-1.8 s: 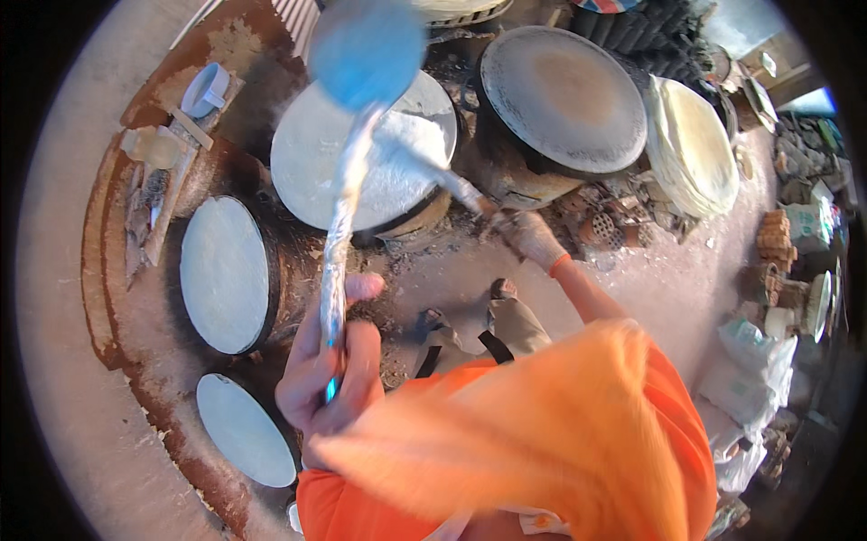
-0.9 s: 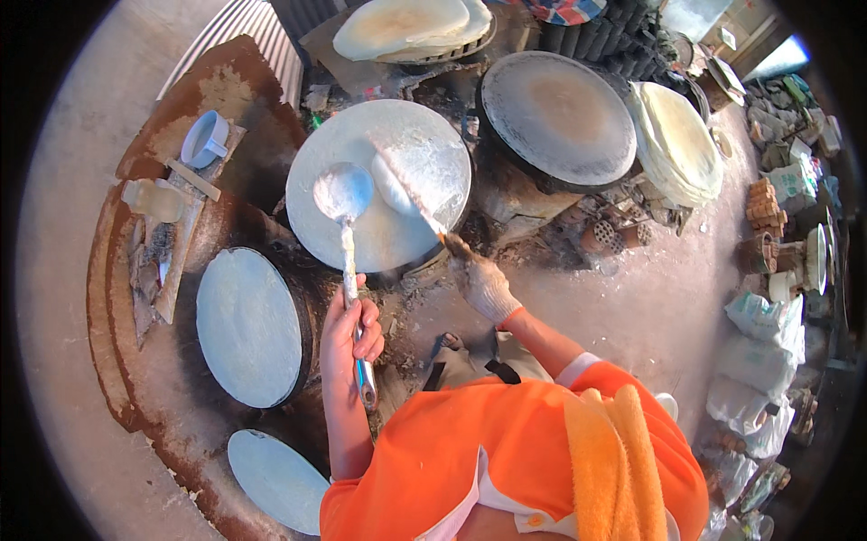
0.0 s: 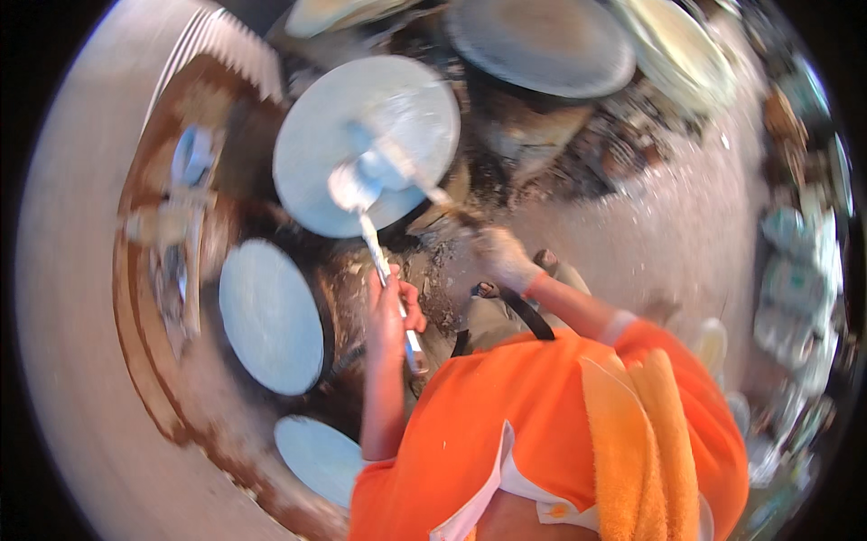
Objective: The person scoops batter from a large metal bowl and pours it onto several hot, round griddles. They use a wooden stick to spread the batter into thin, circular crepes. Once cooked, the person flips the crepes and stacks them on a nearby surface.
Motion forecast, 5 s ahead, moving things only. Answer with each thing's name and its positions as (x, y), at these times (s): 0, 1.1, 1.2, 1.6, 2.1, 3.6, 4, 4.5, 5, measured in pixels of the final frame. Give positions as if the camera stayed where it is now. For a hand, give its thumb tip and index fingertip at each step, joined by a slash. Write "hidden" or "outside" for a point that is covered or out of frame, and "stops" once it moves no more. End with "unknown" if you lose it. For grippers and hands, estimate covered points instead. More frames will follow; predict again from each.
metal ladle: (373, 246) (558, 9) (536, 17) (544, 5) outside (456, 5) outside (461, 102) (372, 15)
long wooden-handled spreader stick: (431, 192) (586, 61) (585, 56) (590, 46) (582, 27) (538, 21) (529, 45) (527, 43) (466, 66)
left hand: (391, 265)/(398, 264) (553, 33)/(561, 36) (533, 46)/(527, 39) (517, 45)/(527, 20) (480, 21)/outside (468, 28)/(465, 24) (476, 21)/(466, 13) (485, 166)/(467, 134) (411, 74)/(390, 55)
right hand: (461, 233)/(475, 247) (593, 100)/(583, 118) (592, 97)/(581, 113) (600, 92)/(599, 84) (590, 72)/(595, 64) (584, 63)/(572, 51) (583, 79)/(571, 66) (589, 79)/(575, 68) (511, 120)/(513, 138)

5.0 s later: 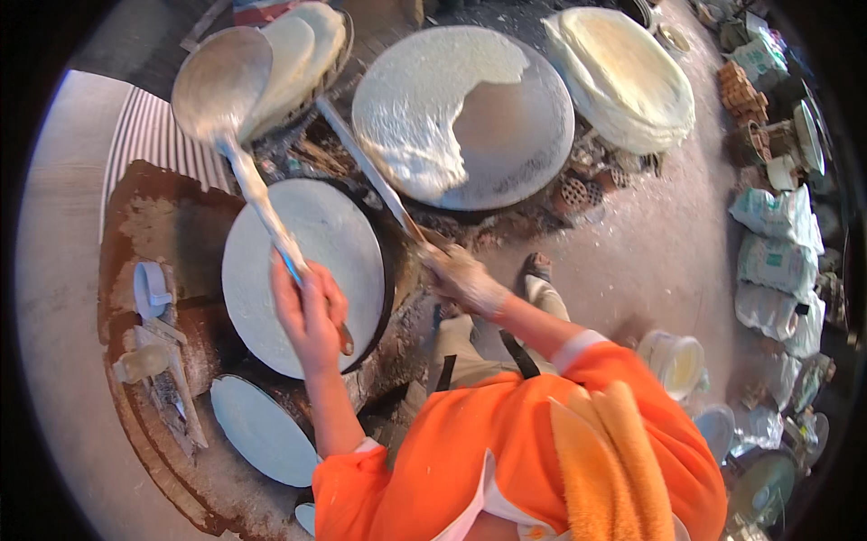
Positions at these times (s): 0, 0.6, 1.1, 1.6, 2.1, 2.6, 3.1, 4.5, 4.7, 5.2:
metal ladle: (260, 203) (295, 373) (351, 287) (404, 300) (456, 251) (514, 190) (471, 156) (452, 54) (443, 43) (430, 184)
long wooden-handled spreader stick: (386, 193) (456, 214) (513, 204) (530, 186) (565, 168) (551, 160) (536, 89) (544, 158) (526, 154) (522, 153)
left hand: (320, 282)/(294, 248) (354, 426)/(325, 397) (394, 352)/(374, 307) (465, 345)/(422, 308) (509, 302)/(474, 262) (557, 242)/(521, 211) (490, 206)/(487, 183) (451, 73)/(456, 70) (450, 56)/(451, 57) (441, 216)/(440, 217)
right hand: (443, 252)/(448, 271) (464, 277)/(463, 288) (528, 261)/(525, 273) (570, 232)/(573, 254) (603, 206)/(601, 219) (598, 175)/(602, 192) (583, 146)/(569, 117) (591, 225)/(580, 208) (588, 234)/(577, 213) (536, 229)/(531, 218)

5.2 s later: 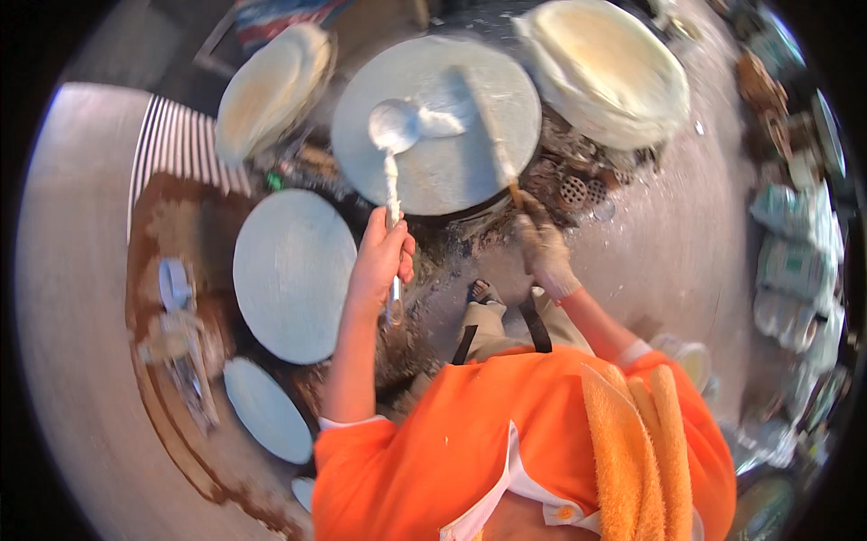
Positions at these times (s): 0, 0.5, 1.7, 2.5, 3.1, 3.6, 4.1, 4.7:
metal ladle: (392, 189) (360, 202) (263, 343) (217, 355) (279, 420) (415, 535) outside (637, 530)
long wooden-handled spreader stick: (499, 151) (443, 170) (283, 381) (248, 383) (301, 426) (431, 532) outside (638, 523)
left hand: (402, 218)/(403, 219) (356, 233)/(380, 215) (299, 370)/(291, 360) (248, 382)/(242, 362) (300, 420)/(297, 414) (429, 526)/(423, 522) outside (638, 526)/(634, 524)
right hand: (513, 225)/(511, 215) (504, 222)/(500, 200) (279, 131)/(259, 118) (248, 107)/(246, 107) (317, 65)/(311, 64) (301, 320)/(285, 316) (495, 504)/(492, 506) outside

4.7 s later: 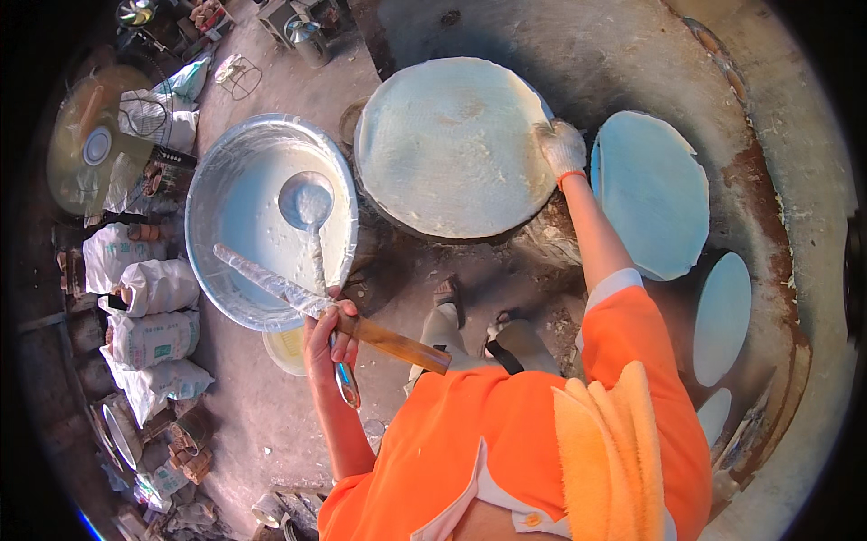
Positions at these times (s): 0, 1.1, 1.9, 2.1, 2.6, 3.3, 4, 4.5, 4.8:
metal ladle: (318, 268) (322, 194) (613, 273) (654, 402) outside (553, 480) (427, 257) (489, 242) (354, 296)
long wooden-handled spreader stick: (329, 311) (310, 257) (546, 280) (590, 404) outside (527, 482) (403, 311) (454, 328) (354, 344)
large thin round crepe: (454, 146) (619, 157) (687, 486) outside outside outside hidden hidden hidden
left hand: (327, 310)/(333, 288) (307, 255)/(330, 226) (537, 306)/(563, 283) (600, 406)/(619, 401) outside (522, 498)/(533, 481) (406, 315)/(421, 287) (457, 339)/(476, 296) (383, 360)/(385, 333)
right hand: (538, 125)/(551, 124) (663, 170)/(659, 187) (649, 482)/(643, 479) outside outside (486, 527)/(496, 528) (681, 391)/(673, 390) (692, 315)/(675, 302) (577, 327)/(577, 291)

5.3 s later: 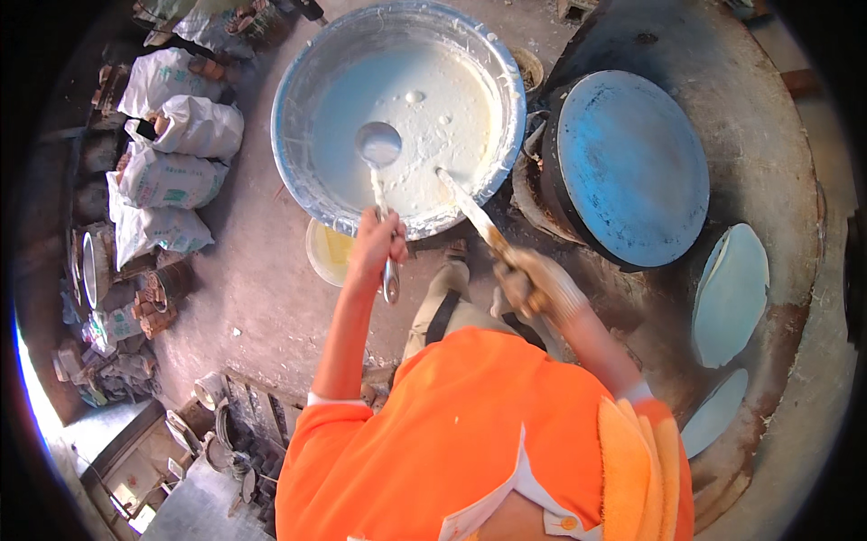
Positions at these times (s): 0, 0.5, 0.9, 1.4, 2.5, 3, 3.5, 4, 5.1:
metal ladle: (381, 200) (418, 188) (360, 133) (285, 74) (654, 180) (659, 159) (626, 109) (598, 123) (589, 126)
long wooden-handled spreader stick: (488, 230) (454, 202) (472, 124) (459, 13) (647, 224) (661, 250) (670, 217) (675, 212) (636, 156)
left hand: (396, 207)/(395, 206) (425, 202)/(421, 206) (361, 171)/(367, 160) (291, 113)/(306, 100) (623, 208)/(634, 182) (613, 173)/(641, 156) (583, 129)/(608, 109) (555, 169)/(582, 132) (568, 182)/(580, 141)
right hand: (512, 252)/(507, 266) (482, 248)/(475, 216) (523, 179)/(509, 144) (518, 118)/(530, 56) (621, 267)/(631, 256) (631, 290)/(647, 282) (642, 242)/(656, 238) (649, 237)/(656, 232) (627, 191)/(636, 175)

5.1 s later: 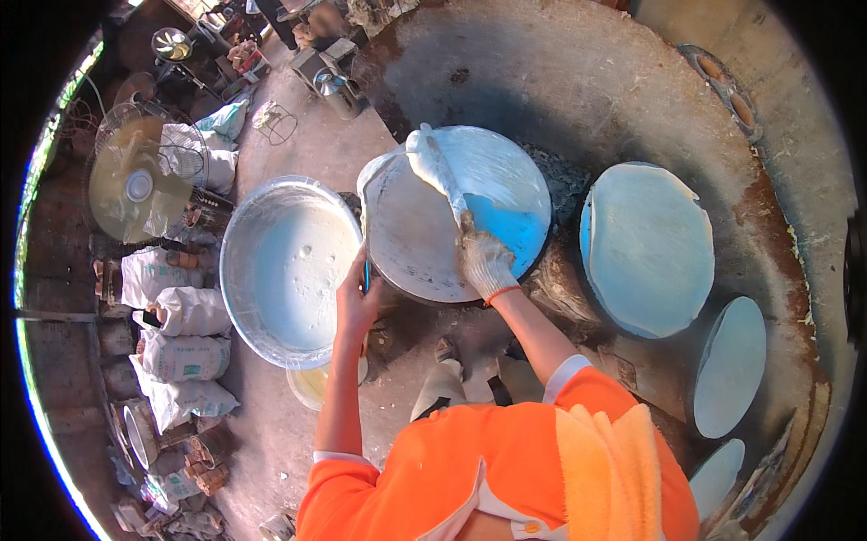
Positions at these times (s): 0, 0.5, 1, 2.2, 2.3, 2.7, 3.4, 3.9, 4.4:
metal ladle: (364, 223) (377, 187) (376, 216) (264, 246) (265, 276) (267, 343) (304, 338) (336, 355) (382, 329)
long wooden-handled spreader stick: (455, 203) (449, 214) (468, 205) (384, 282) (402, 293) (400, 272) (465, 311) (484, 307) (532, 292)
left hand: (376, 276)/(363, 241) (381, 235)/(375, 211) (372, 264)/(370, 236) (283, 314)/(277, 278) (283, 331)/(273, 299) (290, 397)/(272, 358) (309, 379)/(307, 352) (340, 393)/(339, 362) (380, 367)/(386, 336)
right hand: (464, 240)/(471, 217) (471, 255)/(476, 233) (484, 259)/(485, 235) (388, 322)/(389, 325) (392, 321)/(387, 333) (387, 303)/(388, 301) (465, 343)/(461, 352) (491, 350)/(491, 364) (527, 349)/(529, 351)

